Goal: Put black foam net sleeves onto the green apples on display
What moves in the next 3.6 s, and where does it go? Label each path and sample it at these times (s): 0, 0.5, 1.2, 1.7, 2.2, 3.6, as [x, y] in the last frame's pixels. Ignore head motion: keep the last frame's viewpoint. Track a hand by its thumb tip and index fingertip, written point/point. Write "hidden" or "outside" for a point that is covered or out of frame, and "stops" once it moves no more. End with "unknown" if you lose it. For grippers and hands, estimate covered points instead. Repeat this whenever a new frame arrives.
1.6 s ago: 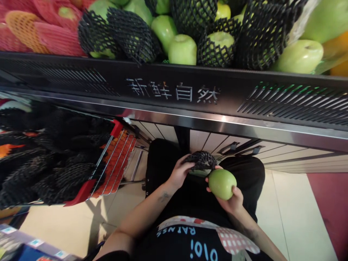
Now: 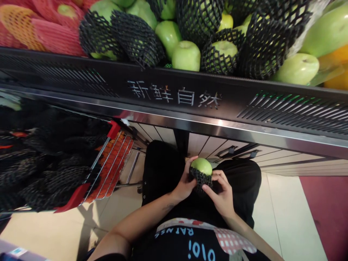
green apple: [201, 170] [199, 172] [204, 179] [207, 178] [201, 184] [213, 180]
black foam net sleeve: [202, 181] [204, 183] [205, 180] [206, 182] [198, 189] [206, 176]
left hand: [202, 177]/[197, 158] [193, 176]/[197, 160] [201, 176]/[204, 168] [194, 178]/[191, 166] [191, 166]/[190, 157] [196, 174]/[195, 170]
right hand: [205, 185]/[211, 184] [215, 174]/[214, 177] [202, 189]/[205, 169] [200, 190]/[210, 170] [197, 195]/[203, 175] [217, 182]/[209, 178]

